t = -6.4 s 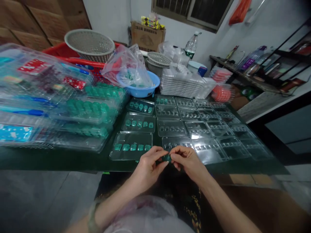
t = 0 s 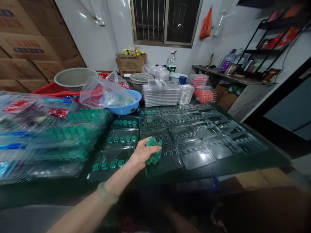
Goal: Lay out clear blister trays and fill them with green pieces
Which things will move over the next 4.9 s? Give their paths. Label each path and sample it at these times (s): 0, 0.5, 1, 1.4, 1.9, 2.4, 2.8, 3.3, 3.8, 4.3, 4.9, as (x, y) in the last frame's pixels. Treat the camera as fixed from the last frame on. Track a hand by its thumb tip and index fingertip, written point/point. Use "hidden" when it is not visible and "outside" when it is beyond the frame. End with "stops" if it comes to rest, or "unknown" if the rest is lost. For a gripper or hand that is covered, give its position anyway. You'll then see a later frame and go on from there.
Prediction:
handful of green pieces: (154, 150) (162, 163) (163, 151) (160, 150) (160, 157) (161, 160) stops
green plastic piece: hidden hidden hidden hidden (162, 132) (162, 126) (157, 129) (144, 134) (145, 137) (152, 138) (146, 145)
left hand: (161, 148)/(157, 146) (162, 151)/(164, 150) (168, 150)/(168, 146) (166, 139)/(165, 141) (162, 143)/(164, 140) (164, 131)/(166, 138) (160, 134)/(160, 137) (155, 143)/(151, 143) (154, 146)/(154, 143) (158, 148)/(157, 148) (151, 147)/(148, 148)

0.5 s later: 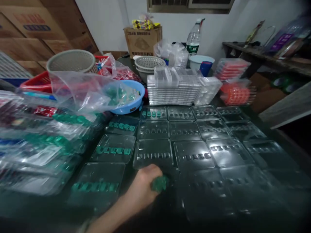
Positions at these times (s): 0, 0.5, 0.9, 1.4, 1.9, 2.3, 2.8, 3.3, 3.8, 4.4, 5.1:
handful of green pieces: (159, 184) (162, 168) (157, 171) (157, 178) (158, 181) stops
green plastic piece: hidden hidden hidden (152, 190) (149, 193) (135, 205) (101, 232) outside outside outside (158, 117)
left hand: (158, 185)/(160, 186) (166, 185)/(167, 175) (162, 178)/(163, 175) (158, 177)/(162, 172) (160, 171)/(163, 178) (152, 178)/(153, 178) (141, 197)/(135, 194) (140, 197)/(142, 190) (144, 206)/(142, 210) (133, 205)/(129, 203) (125, 168)/(128, 164)

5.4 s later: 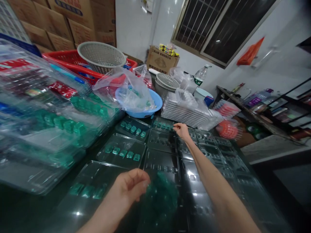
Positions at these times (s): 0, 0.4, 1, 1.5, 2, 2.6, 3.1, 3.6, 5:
green plastic piece: hidden hidden (162, 179) (168, 187) (166, 202) (162, 202) (162, 200) (161, 202) (151, 141)
left hand: (150, 180)/(152, 183) (154, 186)/(154, 187) (153, 183)/(156, 180) (167, 189)/(167, 184) (167, 199)/(164, 198) (166, 204)/(161, 195) (165, 200)/(161, 195) (160, 195)/(156, 199) (140, 178)/(140, 183)
right hand: (172, 126)/(173, 126) (171, 127)/(172, 125) (163, 182)/(166, 178) (168, 190)/(168, 180) (162, 204)/(167, 196) (162, 197)/(164, 197) (160, 197)/(162, 197) (163, 201)/(165, 201) (153, 141)/(152, 140)

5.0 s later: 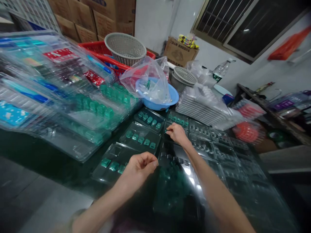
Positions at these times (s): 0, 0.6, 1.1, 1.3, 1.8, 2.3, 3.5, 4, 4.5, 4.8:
green plastic piece: hidden hidden (172, 170) (174, 173) (174, 176) (179, 174) (181, 178) (183, 180) (183, 183) (183, 185)
left hand: (159, 161)/(158, 165) (165, 170)/(170, 165) (170, 169)/(170, 170) (175, 169)/(172, 167) (175, 173)/(173, 172) (180, 171)/(177, 171) (182, 177)/(182, 173) (184, 178)/(183, 181) (184, 179)/(179, 188) (186, 183)/(181, 185)
right hand: (167, 132)/(166, 131) (182, 158)/(180, 159) (176, 171)/(173, 166) (174, 182)/(173, 166) (178, 178)/(176, 175) (184, 184)/(183, 178) (183, 183)/(181, 175) (183, 185)/(183, 181) (183, 191)/(182, 189) (185, 192)/(186, 197)

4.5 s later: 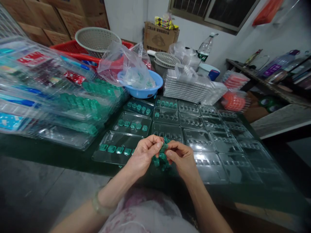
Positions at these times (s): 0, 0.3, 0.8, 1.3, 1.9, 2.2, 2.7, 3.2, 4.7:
green plastic piece: (165, 146) (165, 148) (166, 148) (162, 146) (158, 138) (159, 138) (162, 114) stops
left hand: (164, 142)/(162, 149) (166, 144)/(163, 148) (165, 141)/(162, 146) (163, 139)/(159, 144) (164, 144)/(165, 141) (160, 144)/(162, 145) (154, 148)/(158, 147) (154, 147)/(157, 145) (163, 142)/(161, 146)
right hand: (166, 152)/(166, 151) (168, 153)/(169, 156) (171, 147)/(171, 151) (164, 151)/(160, 147) (163, 140)/(163, 136) (163, 139)/(163, 137) (163, 114)/(163, 112) (162, 117)/(161, 117) (166, 147)/(164, 145)

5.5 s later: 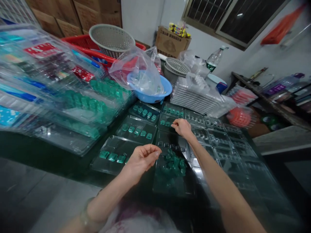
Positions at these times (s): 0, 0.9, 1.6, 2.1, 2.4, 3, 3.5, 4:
green plastic piece: hidden (174, 161) (172, 166) (168, 161) (178, 129) (177, 125) stops
green plastic piece: hidden hidden hidden hidden hidden hidden (161, 177) (170, 170)
left hand: (162, 151)/(162, 153) (174, 167)/(171, 165) (172, 164)/(170, 162) (169, 155)/(169, 153) (166, 148)/(166, 144) (166, 154)/(166, 153) (162, 180)/(167, 175) (172, 170)/(167, 171)
right hand: (173, 124)/(172, 124) (179, 166)/(176, 157) (174, 168)/(176, 171) (173, 165)/(170, 162) (181, 131)/(180, 129) (177, 126)/(176, 126) (184, 148)/(181, 142) (172, 180)/(171, 170)

